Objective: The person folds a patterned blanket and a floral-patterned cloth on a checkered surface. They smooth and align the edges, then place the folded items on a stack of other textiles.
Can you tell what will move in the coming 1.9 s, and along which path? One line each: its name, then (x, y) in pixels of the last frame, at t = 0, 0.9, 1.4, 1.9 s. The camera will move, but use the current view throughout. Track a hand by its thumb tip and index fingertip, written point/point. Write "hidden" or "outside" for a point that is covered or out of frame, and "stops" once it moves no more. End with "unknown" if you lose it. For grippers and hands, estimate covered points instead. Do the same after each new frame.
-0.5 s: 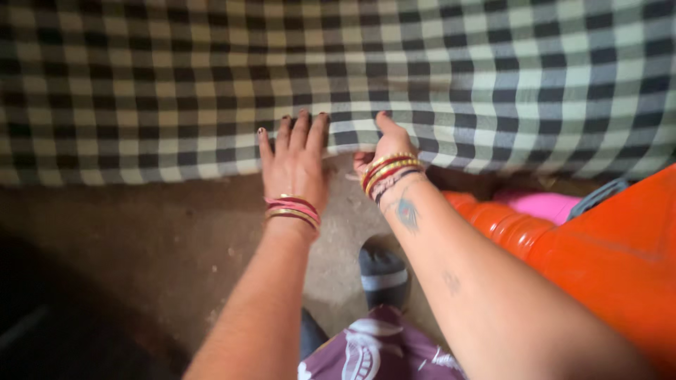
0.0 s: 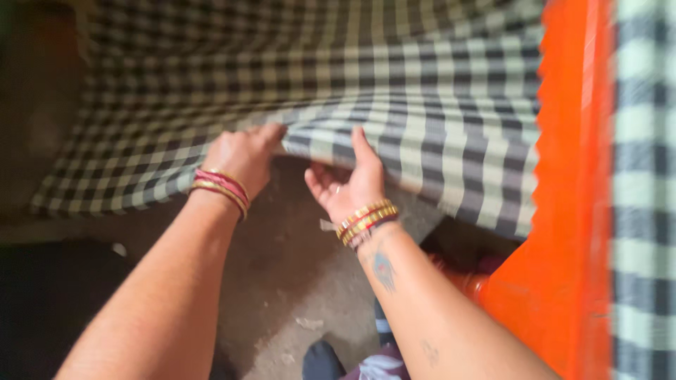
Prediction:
black and white checkered blanket: (312, 90) (302, 101) (288, 112) (281, 105)
left hand: (264, 152)/(281, 130) (359, 218)/(374, 169) (284, 185)/(305, 156) (319, 188)/(320, 125)
right hand: (362, 126)/(340, 136) (403, 185)/(405, 199) (443, 181)/(436, 181) (333, 152)/(342, 161)

